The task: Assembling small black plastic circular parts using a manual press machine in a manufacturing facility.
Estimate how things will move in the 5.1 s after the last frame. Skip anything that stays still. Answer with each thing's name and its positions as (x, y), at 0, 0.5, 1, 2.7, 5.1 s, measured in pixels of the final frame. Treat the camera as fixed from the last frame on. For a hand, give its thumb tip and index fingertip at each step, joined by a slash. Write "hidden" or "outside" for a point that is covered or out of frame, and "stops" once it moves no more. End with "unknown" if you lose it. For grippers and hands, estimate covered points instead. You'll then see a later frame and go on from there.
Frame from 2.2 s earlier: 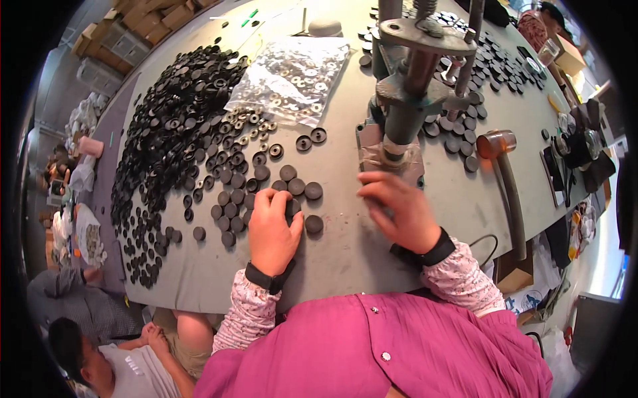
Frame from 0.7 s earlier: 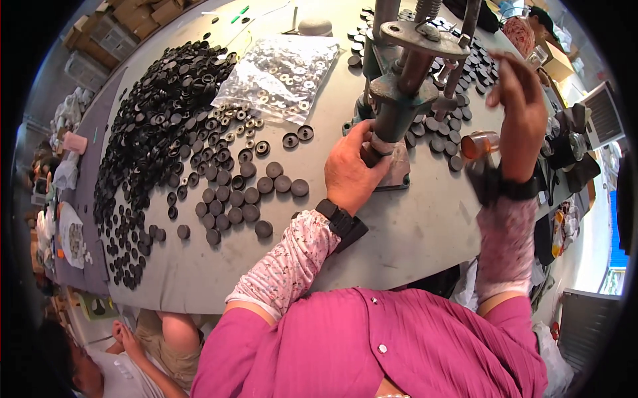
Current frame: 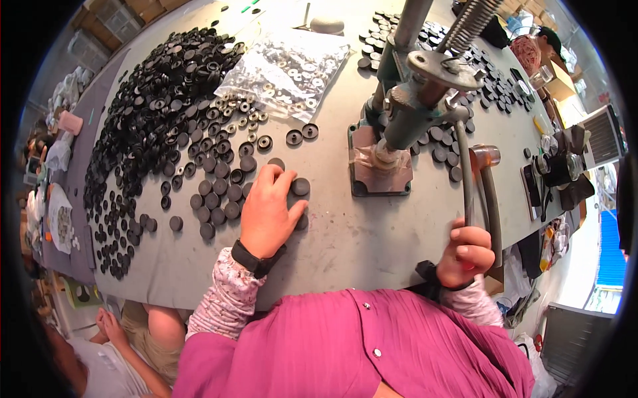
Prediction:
metal press lever with red knob: (467, 189) (502, 99) (468, 179) (502, 108) hidden
round black plastic cap: (299, 186) (348, 174) hidden hidden hidden
left hand: (298, 200)/(291, 176) (351, 187)/(342, 164) (355, 175)/(344, 148) (376, 174)/(370, 157) (391, 168)/(381, 152)
right hand: (459, 266)/(468, 248) (564, 68)/(535, 64) (459, 257)/(477, 241) (585, 85)/(548, 96) unknown

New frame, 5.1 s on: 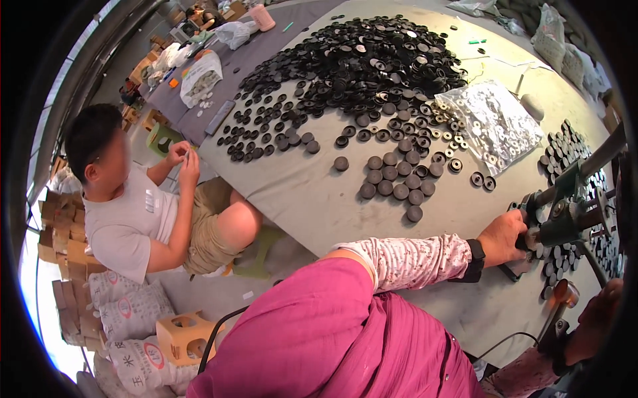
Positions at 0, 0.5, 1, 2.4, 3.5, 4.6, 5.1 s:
metal press lever with red knob: hidden (564, 298) (602, 245) hidden hidden hidden hidden
left hand: (520, 256)/(522, 239) (515, 260)/(528, 216) (492, 267)/(507, 240) (445, 211)/(450, 206) (441, 196)/(441, 193) (462, 181)/(455, 180) (447, 177)/(441, 176)

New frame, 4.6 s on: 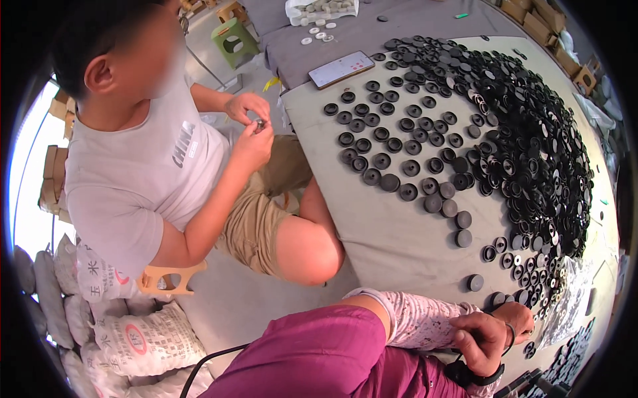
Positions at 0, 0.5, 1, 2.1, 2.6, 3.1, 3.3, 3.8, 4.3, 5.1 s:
bunch of hollow black plastic shells: (379, 129) (379, 129) (379, 129) (379, 129) (379, 129) (379, 129) (379, 129) (410, 113) (460, 175) (460, 175)
left hand: (520, 339)/(518, 331) (519, 338)/(516, 331) (517, 338)/(515, 330) (529, 285)/(530, 282) (454, 205)/(451, 186) (450, 173)/(426, 141) (423, 131)/(397, 107) (404, 98)/(380, 83) (531, 321)/(542, 299) (495, 385)/(494, 378)
right hand: (458, 336)/(455, 327) (461, 342)/(456, 336) (471, 341)/(464, 336) (471, 378)/(467, 372) (471, 378)/(468, 374) (468, 380)/(466, 376) (468, 380)/(466, 376) (470, 382)/(469, 378) (473, 378)/(471, 374) (471, 376)/(469, 372)

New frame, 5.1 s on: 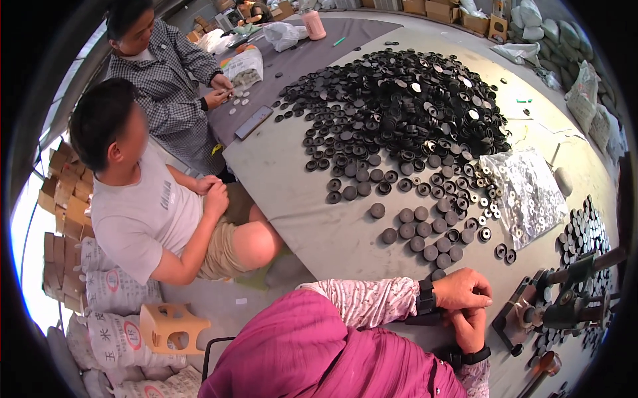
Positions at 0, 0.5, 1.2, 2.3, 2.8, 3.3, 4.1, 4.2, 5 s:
bunch of hollow black plastic shells: (327, 147) (327, 147) (327, 147) (327, 147) (327, 147) (327, 147) (336, 151) (342, 154) (367, 164)
left hand: (487, 304)/(484, 300) (486, 304)/(484, 299) (485, 304)/(483, 300) (302, 95)/(280, 97) (327, 85)/(322, 83) (335, 80)/(326, 78) (333, 123)/(324, 114) (344, 123)/(334, 114) (358, 175)/(338, 163)
right hand: (452, 308)/(449, 306) (453, 310)/(448, 309) (452, 313)/(447, 312) (453, 317)/(449, 314) (455, 320)/(451, 316) (452, 318)/(448, 313) (438, 314)/(435, 310) (438, 313)/(435, 309) (436, 303)/(431, 299)

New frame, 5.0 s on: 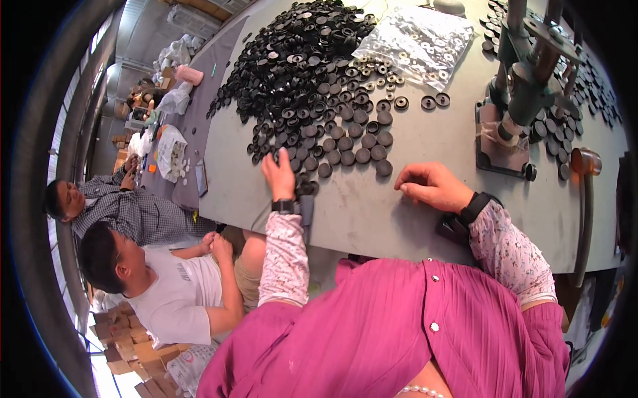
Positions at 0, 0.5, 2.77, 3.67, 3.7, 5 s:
metal press lever with red knob: (575, 65) (575, 65) (603, 147) (603, 120) (602, 127) (577, 166)
left hand: (283, 150)/(269, 153) (364, 177)/(353, 158) (457, 148)/(451, 121) (508, 142)/(497, 104) (509, 141)/(496, 103) (480, 147)/(475, 120)
right hand: (404, 190)/(400, 190) (419, 174)/(415, 166) unknown

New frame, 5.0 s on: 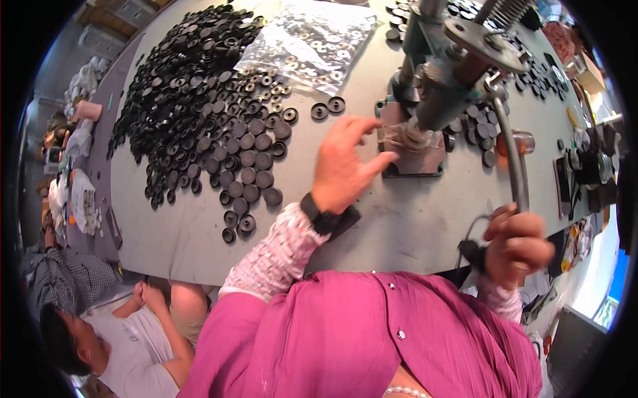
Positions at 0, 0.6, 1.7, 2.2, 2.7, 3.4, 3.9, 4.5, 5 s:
metal press lever with red knob: (515, 164) (545, 142) (558, 131) (566, 147) (565, 147) (560, 143) (551, 144) (544, 154) (564, 108)
round black plastic cap: (282, 130) (282, 130) (337, 129) (404, 138) hidden hidden hidden hidden hidden
round black plastic cap: hidden hidden hidden (297, 126) (297, 126) (297, 128) (409, 137) hidden hidden
round black plastic cap: hidden hidden hidden (294, 166) (294, 166) (294, 166) (294, 166) (267, 164) (465, 149)
left hand: (390, 155)/(381, 126) (274, 148)/(273, 132) (341, 142)/(340, 118) (420, 155)/(410, 115) (422, 150)/(410, 122) (297, 133)/(283, 124) (415, 146)/(404, 125) (268, 169)/(257, 154) (406, 151)/(403, 131)
right hand: (515, 279)/(516, 241) (606, 230)/(570, 199) unknown

